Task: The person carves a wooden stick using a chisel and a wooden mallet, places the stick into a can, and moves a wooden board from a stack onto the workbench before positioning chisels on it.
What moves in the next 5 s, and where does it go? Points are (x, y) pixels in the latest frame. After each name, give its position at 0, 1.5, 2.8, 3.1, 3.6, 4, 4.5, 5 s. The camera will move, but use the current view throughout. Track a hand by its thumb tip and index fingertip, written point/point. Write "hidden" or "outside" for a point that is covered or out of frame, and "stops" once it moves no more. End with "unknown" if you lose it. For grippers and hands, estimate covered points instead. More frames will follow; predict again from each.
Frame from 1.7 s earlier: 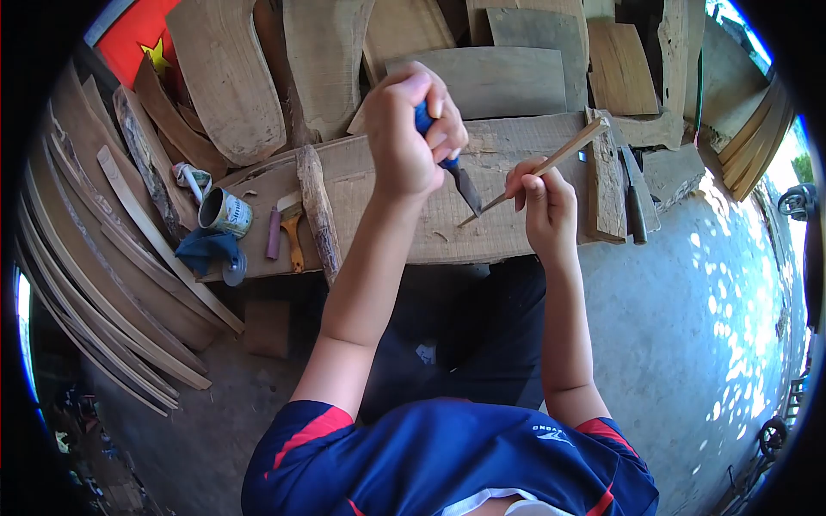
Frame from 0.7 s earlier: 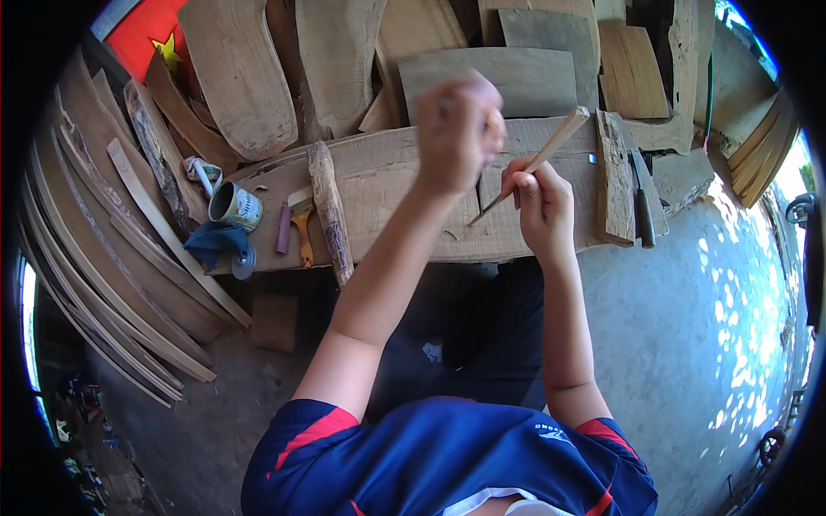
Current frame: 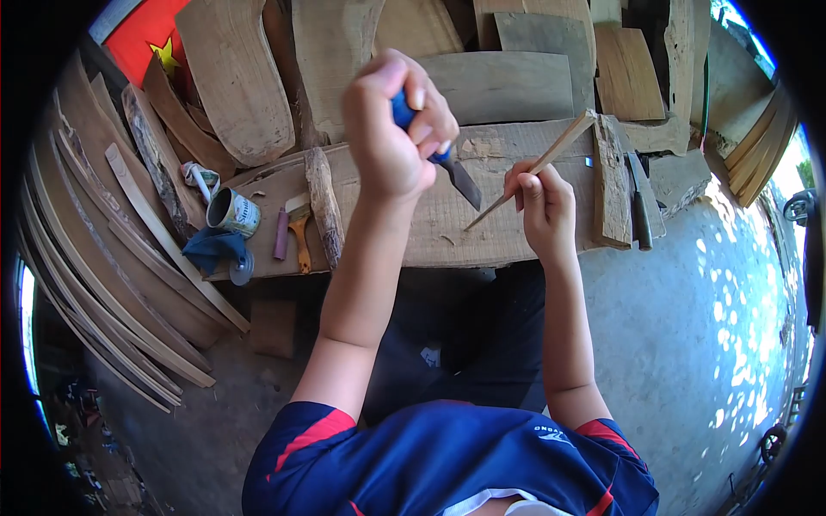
blue-handled chisel: (441, 156) (485, 156) (380, 301) (371, 326) (375, 320) (367, 325) (368, 328) (365, 339)
thin flat wooden stick: (533, 170) (524, 163) (543, 238) (534, 245) (504, 251) (487, 248) (491, 255) (493, 254)
left hand: (386, 63)/(408, 99) (470, 41)/(484, 87) (328, 263)/(345, 280) (320, 291)/(337, 306) (322, 283)/(340, 299) (316, 288)/(332, 305) (320, 289)/(335, 306) (314, 301)/(330, 317)
right hand: (519, 170)/(513, 183) (514, 161)/(508, 170) (604, 234)/(585, 231) (605, 270)/(578, 248) (489, 277)/(504, 269) (473, 275)/(484, 261) (499, 266)/(500, 277) (493, 220)/(516, 214)

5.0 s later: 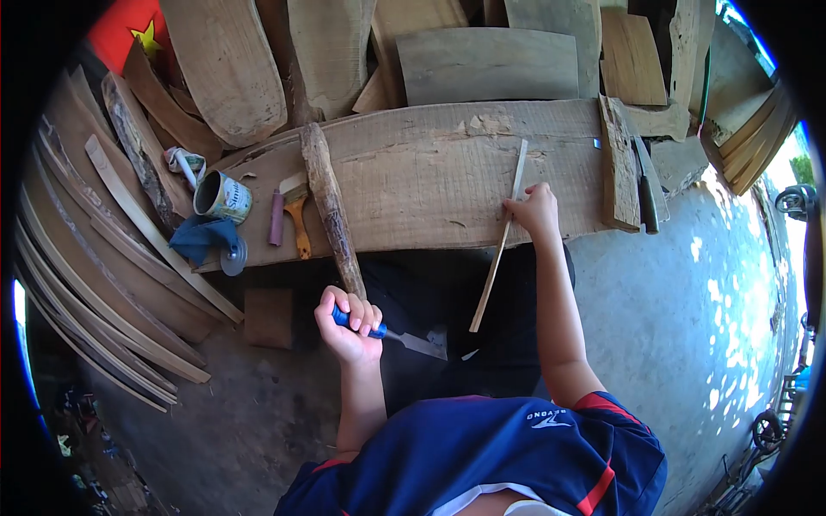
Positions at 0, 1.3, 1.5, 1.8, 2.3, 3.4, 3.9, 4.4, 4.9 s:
blue-handled chisel: (382, 332) (481, 176) (473, 155) (495, 156) (460, 126) (499, 127) (527, 168) (524, 191) (501, 113)
thin flat wooden stick: (503, 235) (529, 149) (536, 151) (501, 159) (539, 146) (530, 154) (544, 155) (511, 163) (534, 145)
left hand: (323, 293)/(342, 310) (439, 92)/(455, 128) (386, 58)/(420, 96) (459, 59)/(473, 98) (354, 6)/(397, 48) outside/(487, 31) outside/(530, 40) outside/(546, 12) outside/(493, 26)
right hand: (505, 199)/(528, 194) (509, 166)/(519, 165) (516, 167)/(524, 164) (491, 185)/(502, 176) (518, 163)/(528, 165) (513, 171)/(521, 175) (513, 175)/(515, 128) (500, 150)/(493, 122) (511, 157)/(495, 122)

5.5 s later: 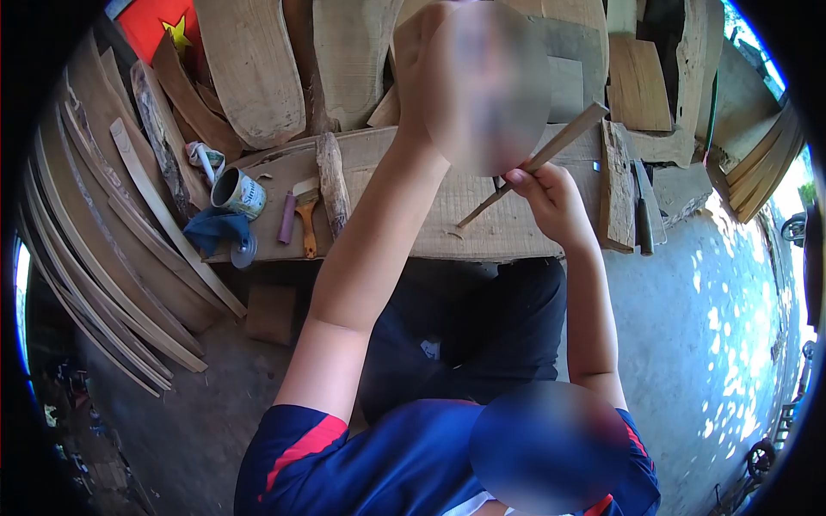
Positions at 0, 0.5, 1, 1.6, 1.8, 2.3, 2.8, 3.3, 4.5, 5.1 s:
blue-handled chisel: (489, 129) (498, 191) (501, 135) hidden hidden hidden hidden hidden (506, 122) (503, 122)
thin flat wooden stick: (532, 165) (540, 172) (547, 174) (563, 164) (563, 167) (565, 187) (572, 177) (562, 168) hidden (548, 170)
left hand: (443, 6)/(463, 52) (508, 33)/(512, 71) (480, 19)/(494, 63) (537, 26)/(534, 76) (510, 37)/(517, 81) (541, 40)/(541, 85) (540, 1)/(544, 62) (544, 63)/(542, 103) (492, 15)/(504, 60) (487, 17)/(497, 60)
right hand: (509, 171)/(496, 140) (518, 178)/(504, 145) (519, 181)/(507, 152) (522, 178)/(513, 145) (521, 181)/(512, 148) (533, 192)/(523, 157) (534, 181)/(527, 140) (520, 187)/(510, 157) unknown

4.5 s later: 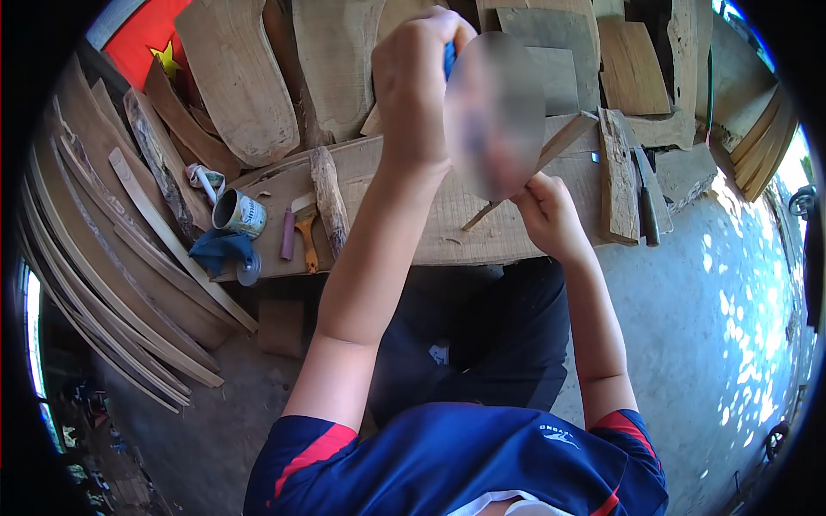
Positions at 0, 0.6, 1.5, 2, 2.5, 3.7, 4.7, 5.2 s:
blue-handled chisel: (472, 132) (471, 131) (470, 200) (465, 198) (408, 234) (452, 169) (455, 173) (454, 183)
thin flat wooden stick: hidden (535, 171) (529, 166) (541, 176) (559, 204) (505, 208) (516, 208) (502, 213)
left hand: (443, 17)/(464, 65) (439, 20)/(457, 65) (444, 89)/(461, 123) (458, 120)/(465, 151) (364, 200)/(377, 218) (400, 39)/(425, 90) (416, 77)/(434, 114) (413, 77)/(435, 119)

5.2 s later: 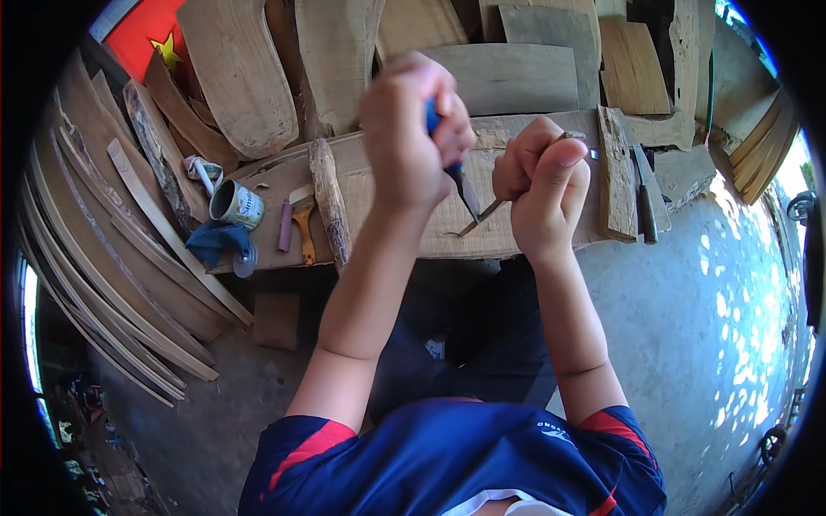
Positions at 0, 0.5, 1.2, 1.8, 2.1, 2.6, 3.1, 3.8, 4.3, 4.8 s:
blue-handled chisel: (454, 169) (445, 164) (451, 182) (455, 173) (463, 173) (472, 189) (467, 174) (441, 172) (444, 165) (474, 202)
thin flat wooden stick: (502, 200) (514, 198) (510, 204) (516, 205) (519, 204) (509, 210) (508, 206) (504, 201) (509, 202) (509, 206)
left hand: (416, 64)/(437, 105) (392, 76)/(417, 111) (413, 95)/(430, 135) (414, 79)/(435, 119) (435, 72)/(452, 113) (465, 90)/(476, 133) (443, 70)/(459, 117) (400, 77)/(420, 119) (396, 62)/(424, 112) (480, 79)/(493, 124)
right hand: (571, 138)/(517, 176) (603, 153)/(542, 182) (600, 162)/(537, 192) (619, 175)/(557, 188) (621, 164)/(556, 189) (597, 172)/(539, 196) (604, 166)/(545, 192) (604, 165)/(543, 186) (606, 165)/(545, 192) (603, 156)/(543, 189)

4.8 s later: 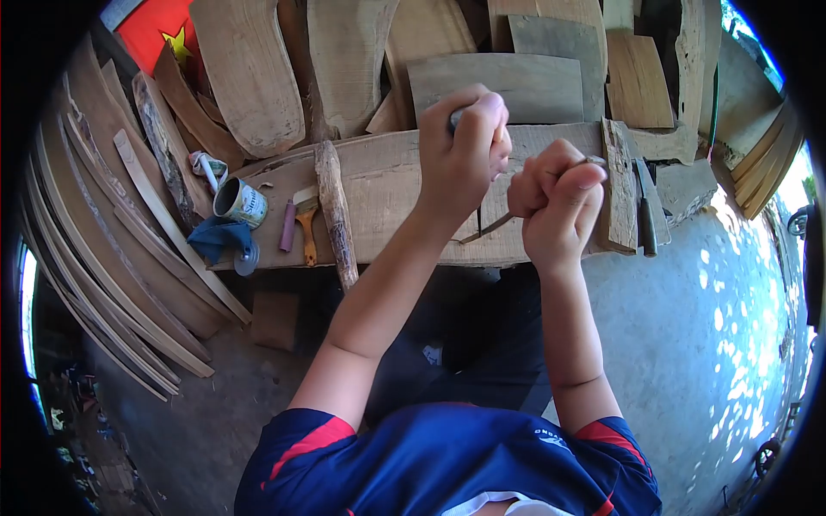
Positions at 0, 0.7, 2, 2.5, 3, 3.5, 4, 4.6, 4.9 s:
blue-handled chisel: (479, 209) (476, 217) (470, 207) (474, 127) (480, 146) (486, 147) (464, 153) stops
thin flat wooden stick: (512, 214) (510, 211) (521, 189) (504, 163) (498, 155) (508, 160) (482, 163) (486, 155) (483, 154)
rough wooden club mallet: (336, 215) (336, 215) (336, 215) (336, 215) (338, 219) (344, 171) (266, 170) (336, 199) (310, 167)
left hand: (490, 89)/(500, 133) (493, 101)/(499, 135) (491, 96)/(493, 134) (500, 101)/(503, 128) (356, 215)/(319, 210) (345, 169)/(337, 134) (298, 167)/(276, 70) (352, 224)/(325, 160) (337, 196)/(314, 124)
right hand: (606, 167)/(546, 198) (606, 168)/(545, 196) (540, 161)/(527, 149) (480, 186)/(485, 179) (477, 170)/(474, 154) (480, 168)/(486, 154) (458, 176)/(470, 165) stops

